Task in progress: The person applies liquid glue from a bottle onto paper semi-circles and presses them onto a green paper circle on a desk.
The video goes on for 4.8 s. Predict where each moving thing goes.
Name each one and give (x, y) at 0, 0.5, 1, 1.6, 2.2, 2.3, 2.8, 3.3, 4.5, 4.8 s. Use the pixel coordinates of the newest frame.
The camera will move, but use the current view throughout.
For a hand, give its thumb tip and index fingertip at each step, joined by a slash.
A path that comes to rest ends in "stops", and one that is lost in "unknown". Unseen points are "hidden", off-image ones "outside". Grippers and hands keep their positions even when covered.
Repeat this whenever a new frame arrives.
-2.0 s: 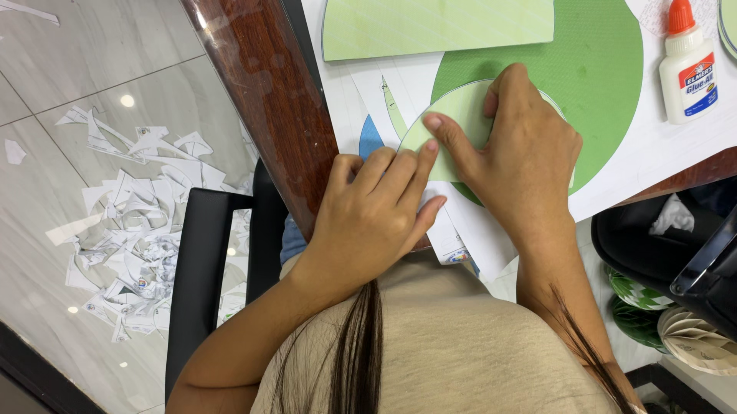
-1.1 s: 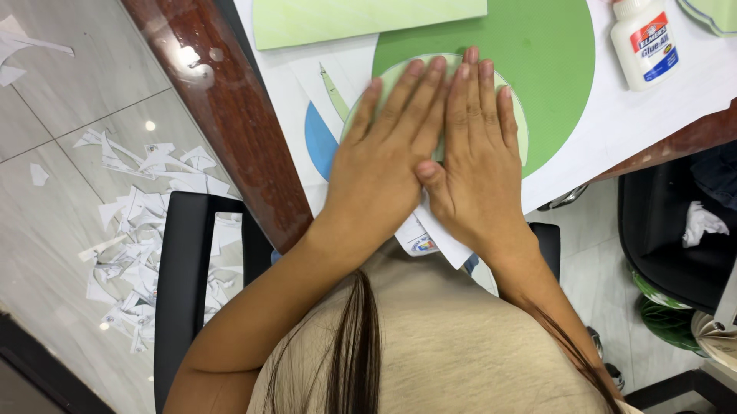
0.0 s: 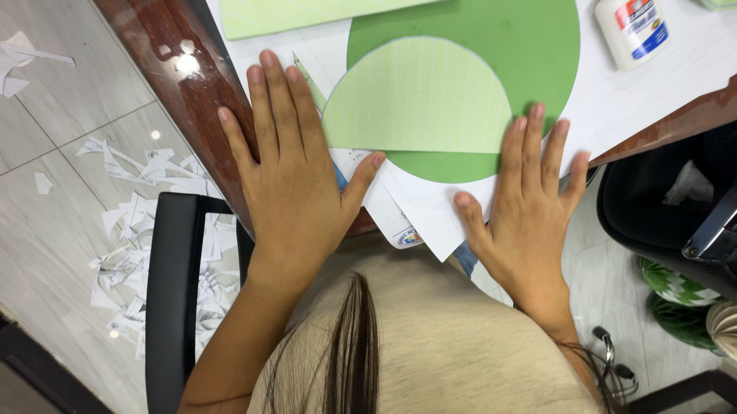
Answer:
stack of light green paper semicircles: (417, 98) (417, 98) (445, 130) (404, 18) outside outside (438, 94) (437, 100) stops
single light green paper semicircle: (311, 12) (311, 12) (311, 12) outside outside outside stops
white glue bottle with orange cap: (630, 23) (630, 23) (630, 23) (630, 23) (630, 23) (630, 23) (648, 31) (679, 57) (509, 177) (561, 158)
left hand: (383, 151)/(288, 73) (401, 166)/(353, 69) (415, 181)/(384, 72) (399, 98)/outside (362, 19)/outside (332, 17)/(311, 7) (424, 149)/(431, 119) (427, 135)/(429, 102) (431, 183)/(417, 98) (429, 180)/(420, 110)
right hand: (457, 191)/(520, 121) (488, 158)/(547, 107) (522, 134)/(564, 103) (617, 90)/(699, 48) (546, 41)/outside (570, 40)/(607, 2) (632, 85)/(671, 49) (695, 110)/(637, 107) (485, 188)/(485, 159) (557, 167)/(543, 142)

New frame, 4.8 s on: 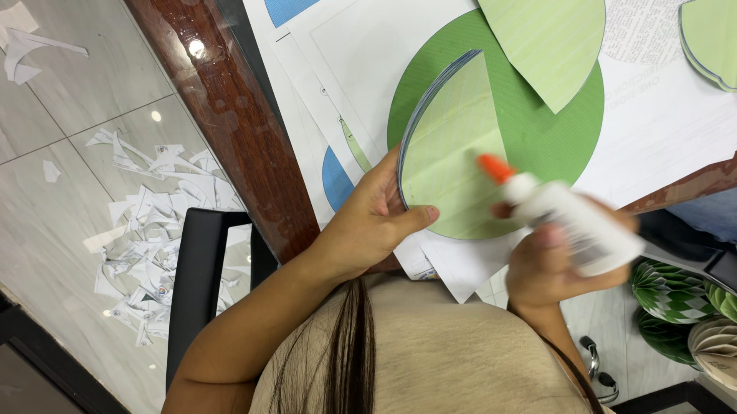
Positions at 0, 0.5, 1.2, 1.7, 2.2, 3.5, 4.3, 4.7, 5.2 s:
white glue bottle with orange cap: (567, 221) (580, 219) (485, 235) (481, 235) (495, 225) (506, 216) (553, 193) (656, 167) (522, 259)
left hand: (436, 213)/(433, 141) (436, 206)/(427, 136) (436, 213)/(433, 132) (435, 211)/(433, 138) (433, 212)/(433, 138) (432, 211)/(429, 139) (430, 212)/(429, 144) (429, 211)/(428, 139) (419, 209)/(408, 122)
right hand: (562, 222)/(550, 189) (574, 225)/(558, 199) (468, 240)/(494, 204) (465, 235)/(490, 205) (476, 223)/(496, 197) (494, 212)/(505, 186) (539, 181)/(556, 163) (665, 161)/(651, 141) (508, 253)/(516, 233)

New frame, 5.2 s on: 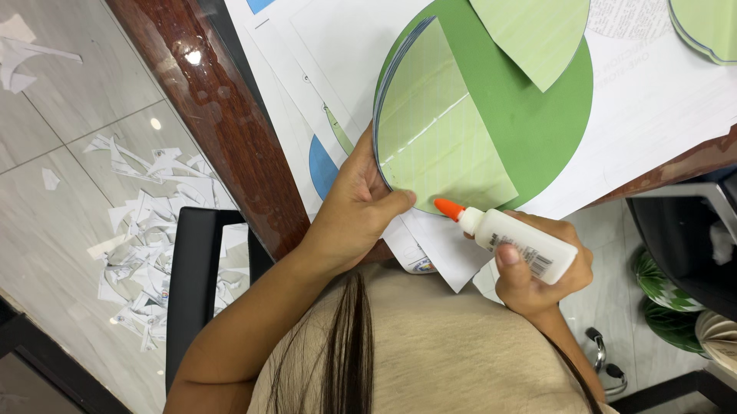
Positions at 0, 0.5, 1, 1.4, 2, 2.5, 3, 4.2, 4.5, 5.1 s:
stack of light green paper semicircles: (438, 124) (438, 123) (437, 122) (436, 121) (434, 123) (432, 123) (431, 124) (432, 127) (420, 128) (410, 148)
white glue bottle with orange cap: (518, 244) (490, 250) (497, 248) (501, 245) (515, 237) (537, 223) (544, 218) (691, 79) (669, 68) (667, 71)
left hand: (414, 198)/(400, 111) (413, 200)/(400, 109) (412, 197)/(398, 106) (411, 199)/(394, 108) (408, 199)/(392, 112) (408, 198)/(393, 110) (408, 197)/(393, 112) (407, 196)/(393, 103) (396, 168)/(337, 50) (412, 125)/(411, 89)
right hand: (506, 240)/(514, 219) (476, 241)/(492, 223) (479, 237)/(496, 222) (484, 235)/(501, 218) (499, 230)/(520, 217) (522, 212)/(534, 194) (526, 206)/(545, 189) (681, 85)/(721, 72) (659, 93)/(710, 76) (558, 62)/(628, 6)

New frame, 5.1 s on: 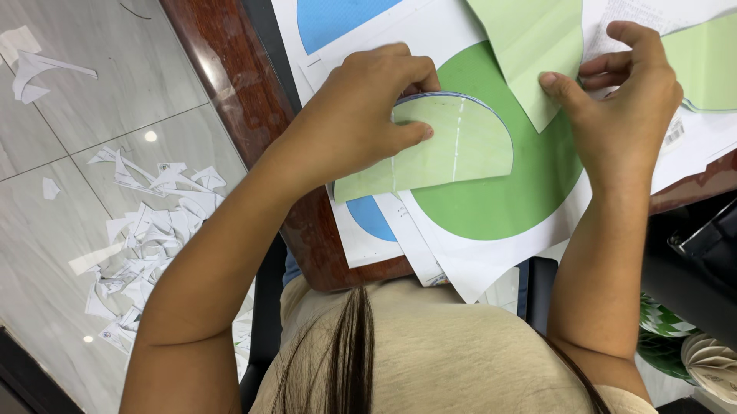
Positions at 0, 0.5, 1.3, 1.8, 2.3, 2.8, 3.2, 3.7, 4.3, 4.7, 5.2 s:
stack of light green paper semicircles: (428, 147) (409, 98) stops
single light green paper semicircle: (532, 46) (604, 32) (444, 75) (435, 87) (432, 100) (428, 88) (426, 93) (426, 93) (425, 95) (425, 96) (420, 98)
left hand: (426, 131)/(426, 99) (441, 80)/outside (387, 114)/(382, 109) (372, 117)/(362, 136) (356, 123)/(352, 128) (338, 104)/(329, 86) (337, 108)/(331, 90) (337, 109)/(331, 91) (335, 115)/(333, 113) (351, 114)/(350, 112) (348, 125)/(349, 118)
right hand: (550, 84)/(608, 39) (674, 55)/(679, 47) (531, 116)/(527, 119) (507, 126)/(515, 122) (497, 141)/(512, 136) (490, 138)/(509, 128) (491, 141)/(509, 129) (490, 141)/(509, 131) (497, 141)/(513, 123) (506, 144)/(530, 124) (516, 144)/(524, 133)

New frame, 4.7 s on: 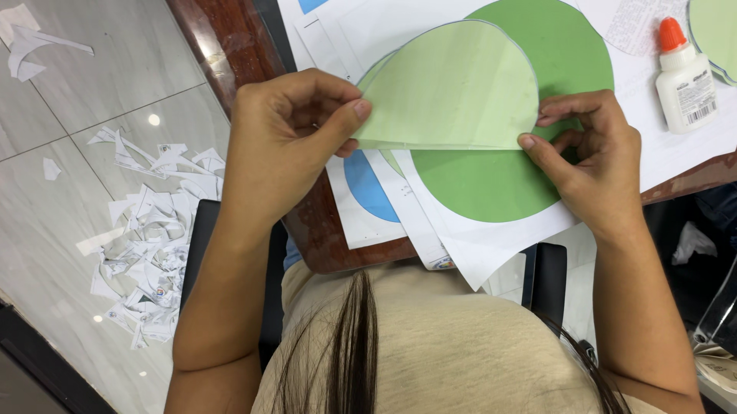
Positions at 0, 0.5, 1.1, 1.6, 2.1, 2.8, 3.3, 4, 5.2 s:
stack of light green paper semicircles: (438, 141) (438, 141) (438, 141) (438, 141) (438, 141) (438, 141) (438, 141) (456, 98) (439, 104)
single light green paper semicircle: (451, 87) (461, 94) (457, 95) (454, 92) (454, 91) (452, 90) (453, 90) (459, 96) (435, 93)
left hand: (364, 103)/(363, 101) (359, 115)/(360, 108) (357, 121)/(355, 116) (353, 118)/(354, 110) (351, 117)/(353, 110) (347, 119)/(352, 110) (352, 126)/(350, 116) (394, 150)/(433, 115) (449, 153)/(438, 133)
right hand: (524, 138)/(552, 118) (536, 140)/(546, 128) (536, 138)/(545, 125) (534, 136)/(543, 125) (534, 135)/(543, 124) (534, 134)/(541, 120) (535, 133)/(541, 120) (510, 136)/(519, 127) (495, 139)/(506, 129)

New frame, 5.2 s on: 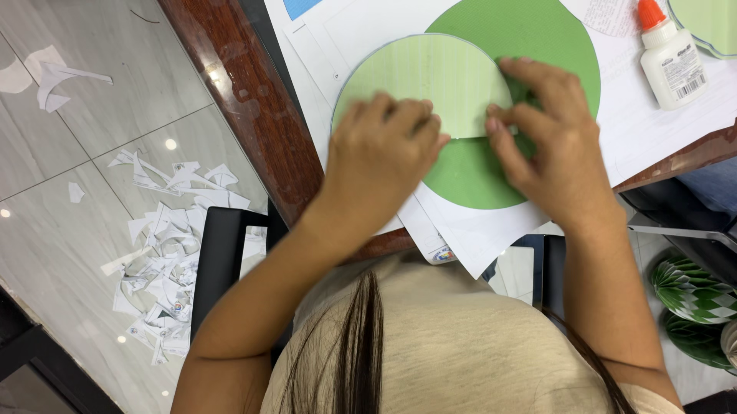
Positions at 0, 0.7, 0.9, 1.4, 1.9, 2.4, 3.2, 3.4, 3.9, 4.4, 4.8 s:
stack of light green paper semicircles: (424, 92) (445, 106) (439, 114) (439, 137) (451, 132) (452, 114) (430, 78) (428, 77) (421, 77) (425, 75) (433, 64)
single light green paper semicircle: (426, 86) (450, 110) (447, 121) hidden hidden hidden (431, 75) (428, 76) (423, 78) (428, 77) (435, 68)
left hand: (443, 144)/(432, 125) (421, 117)/(418, 71) (427, 122)/(444, 94) (451, 144)/(450, 132) (401, 131)/(420, 117) (386, 125)/(386, 88) (450, 160)/(455, 107) (456, 173)/(456, 109) (453, 117)/(459, 50) (455, 110)/(467, 32) (456, 105)/(466, 23)
right hand: (488, 127)/(497, 117) (499, 114)/(527, 89) (487, 131)/(503, 94) (489, 149)/(485, 126) (520, 132)/(514, 115) (515, 124)/(527, 110) (482, 142)/(471, 110) (473, 150)/(466, 116) (479, 135)/(471, 107) (477, 109)/(495, 60) (488, 150)/(495, 108)

